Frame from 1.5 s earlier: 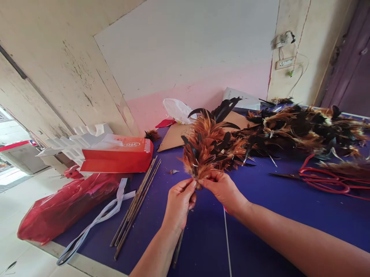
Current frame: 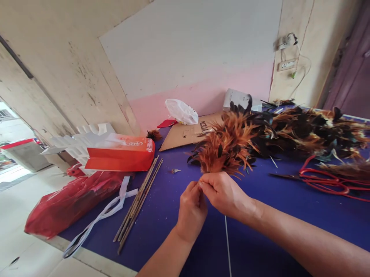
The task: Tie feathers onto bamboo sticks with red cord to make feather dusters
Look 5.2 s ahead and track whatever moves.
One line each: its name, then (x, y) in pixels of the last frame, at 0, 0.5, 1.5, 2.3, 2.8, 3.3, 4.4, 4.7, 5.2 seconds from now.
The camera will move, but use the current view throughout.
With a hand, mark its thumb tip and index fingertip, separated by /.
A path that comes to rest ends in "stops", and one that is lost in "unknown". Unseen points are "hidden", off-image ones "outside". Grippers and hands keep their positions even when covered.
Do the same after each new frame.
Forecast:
feather duster on bamboo stick: (220, 150) (231, 150) (201, 140) (176, 148) (185, 145) (187, 145) (190, 146) (195, 146) (199, 147)
red binding cord: hidden hidden (245, 166) (242, 175) (269, 195) stops
brown feather tuft: hidden hidden hidden (225, 160) (225, 160) (228, 156) (207, 155) (198, 161) (199, 165)
left hand: (201, 191)/(209, 197) (203, 190)/(207, 201) (173, 177)/(172, 190) (175, 173)/(176, 177) (180, 177)/(181, 177) (182, 176)/(183, 178) (189, 178)/(190, 178) (193, 177)/(196, 180) (196, 178)/(199, 181)
right hand: (202, 184)/(208, 196) (203, 183)/(204, 194) (239, 166)/(239, 169) (248, 177)/(245, 181) (241, 153)/(242, 155) (235, 151)/(234, 156) (210, 161)/(211, 165) (201, 169)/(202, 174) (202, 173)/(202, 176)

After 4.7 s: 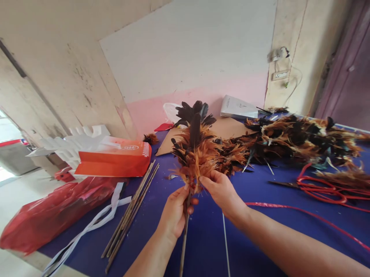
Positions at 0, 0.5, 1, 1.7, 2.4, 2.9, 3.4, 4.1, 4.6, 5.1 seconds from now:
feather duster on bamboo stick: (194, 152) (198, 153) (198, 153) (200, 153) (193, 152) (217, 149) (210, 154) (266, 218) (168, 146) (177, 150)
red binding cord: (266, 205) (266, 205) (266, 205) (266, 205) (267, 215) (271, 216) (281, 215) (247, 189) (234, 180) (238, 207)
left hand: (192, 185)/(194, 188) (195, 186)/(198, 190) (194, 186)/(197, 192) (195, 187)/(199, 188) (190, 185)/(192, 187) (197, 195)/(200, 191) (186, 192)/(192, 189) (184, 211)/(178, 214) (165, 179)/(166, 183) (172, 179)/(172, 188)
right hand: (200, 177)/(201, 182) (200, 181)/(200, 184) (199, 180)/(199, 186) (200, 181)/(202, 184) (197, 188)/(199, 196) (197, 190)/(193, 197) (206, 204)/(206, 214) (245, 160)/(247, 166) (254, 180)/(253, 184) (258, 204)/(256, 208)

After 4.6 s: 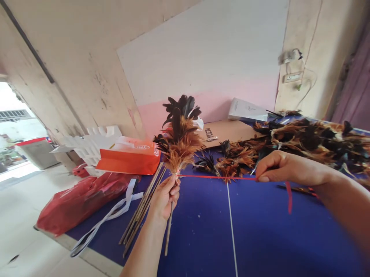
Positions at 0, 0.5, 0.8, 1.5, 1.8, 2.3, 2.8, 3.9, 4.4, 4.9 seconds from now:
feather duster on bamboo stick: (180, 146) (187, 150) (182, 152) (189, 148) (191, 150) (199, 156) (201, 151) (205, 153) (209, 154) (209, 154)
red binding cord: (243, 178) (246, 202) (245, 195) (318, 230) stops
brown feather tuft: hidden hidden (228, 168) (227, 169) (223, 168) (234, 201) (235, 209) hidden (204, 170) (204, 170)
left hand: (178, 176)/(178, 180) (183, 176)/(183, 185) (184, 178)/(182, 181) (185, 179)/(186, 183) (186, 180)/(187, 183) (192, 183)/(194, 186) (192, 182)/(195, 190) (198, 184)/(200, 186) (200, 185)/(202, 185) (201, 185)/(203, 185)
right hand: (262, 180)/(261, 184) (265, 200)/(264, 204) (263, 199)/(262, 203) (223, 166)/(222, 167) (228, 166)/(227, 167) (233, 164)/(231, 162) (253, 218)/(258, 220) unknown

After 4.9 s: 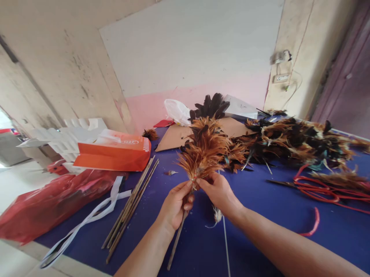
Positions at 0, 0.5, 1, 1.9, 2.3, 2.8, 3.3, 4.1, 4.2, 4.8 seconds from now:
feather duster on bamboo stick: (202, 150) (204, 149) (205, 149) (198, 146) (216, 145) (223, 150) (200, 148) (207, 146) (195, 136) (196, 140)
red binding cord: (314, 227) (314, 227) (314, 227) (279, 222) (269, 220) (250, 213) (204, 197) (203, 192) (196, 194) (197, 186)
left hand: (194, 183)/(196, 182) (194, 184)/(196, 183) (195, 184)/(198, 184) (189, 179)/(189, 183) (193, 186)/(194, 186) (196, 190)/(202, 193) (177, 180)/(181, 187) (180, 181)/(182, 193) (179, 182)/(180, 193) (189, 194)/(190, 197)
right hand: (199, 179)/(199, 182) (200, 179)/(199, 181) (201, 181)/(199, 185) (195, 185)/(192, 194) (194, 187)/(190, 196) (194, 199)/(193, 205) (220, 199)/(224, 208) (216, 222)/(216, 233) (205, 199)/(201, 200) (200, 192)/(198, 198)

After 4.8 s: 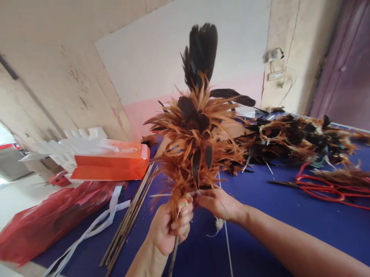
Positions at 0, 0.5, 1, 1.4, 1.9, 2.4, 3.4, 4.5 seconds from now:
feather duster on bamboo stick: (191, 146) (190, 150) (189, 153) (189, 152) (192, 151) (195, 152) (180, 150) (186, 151)
red binding cord: (194, 194) (192, 196) (187, 191) (183, 188) (179, 184) (196, 206) (220, 221) (246, 262)
brown feather tuft with pale base: (219, 222) (219, 222) (219, 222) (219, 222) (219, 222) (219, 222) (219, 222) (217, 184)
left hand: (185, 203)/(187, 206) (185, 191)/(186, 199) (184, 186)/(186, 199) (186, 187)/(186, 201) (189, 190)/(190, 199) (190, 189)/(192, 195) (177, 186)/(181, 189) (185, 189)/(188, 193)
right hand: (198, 200)/(196, 207) (193, 194)/(192, 193) (192, 196)/(189, 197) (192, 201)/(183, 207) (197, 194)/(194, 194) (199, 199)/(194, 203) (223, 216)/(231, 240) (231, 195)/(234, 201)

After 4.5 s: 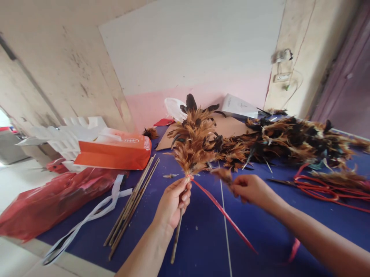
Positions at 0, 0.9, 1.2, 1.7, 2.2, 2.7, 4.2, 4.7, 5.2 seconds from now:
feather duster on bamboo stick: (193, 144) (200, 144) (202, 144) (202, 144) (201, 141) (202, 141) (202, 141) (197, 140) (202, 141)
brown feather tuft with pale base: (223, 175) (197, 166) (200, 168) (201, 168) (202, 167) (203, 167) (203, 168) (211, 177) (210, 177)
left hand: (190, 180)/(192, 184) (195, 182)/(198, 184) (196, 182)/(198, 186) (196, 182)/(200, 184) (196, 183)/(200, 186) (198, 183)/(200, 185) (198, 182)/(200, 183) (193, 180)/(197, 182) (192, 180)/(198, 187)
right hand: (232, 188)/(235, 194) (197, 182)/(196, 185) (197, 183)/(197, 186) (196, 184)/(199, 188) (198, 182)/(202, 186) (200, 180)/(198, 174) (199, 182)/(199, 174) (203, 182)/(201, 181) (203, 182)/(200, 181)

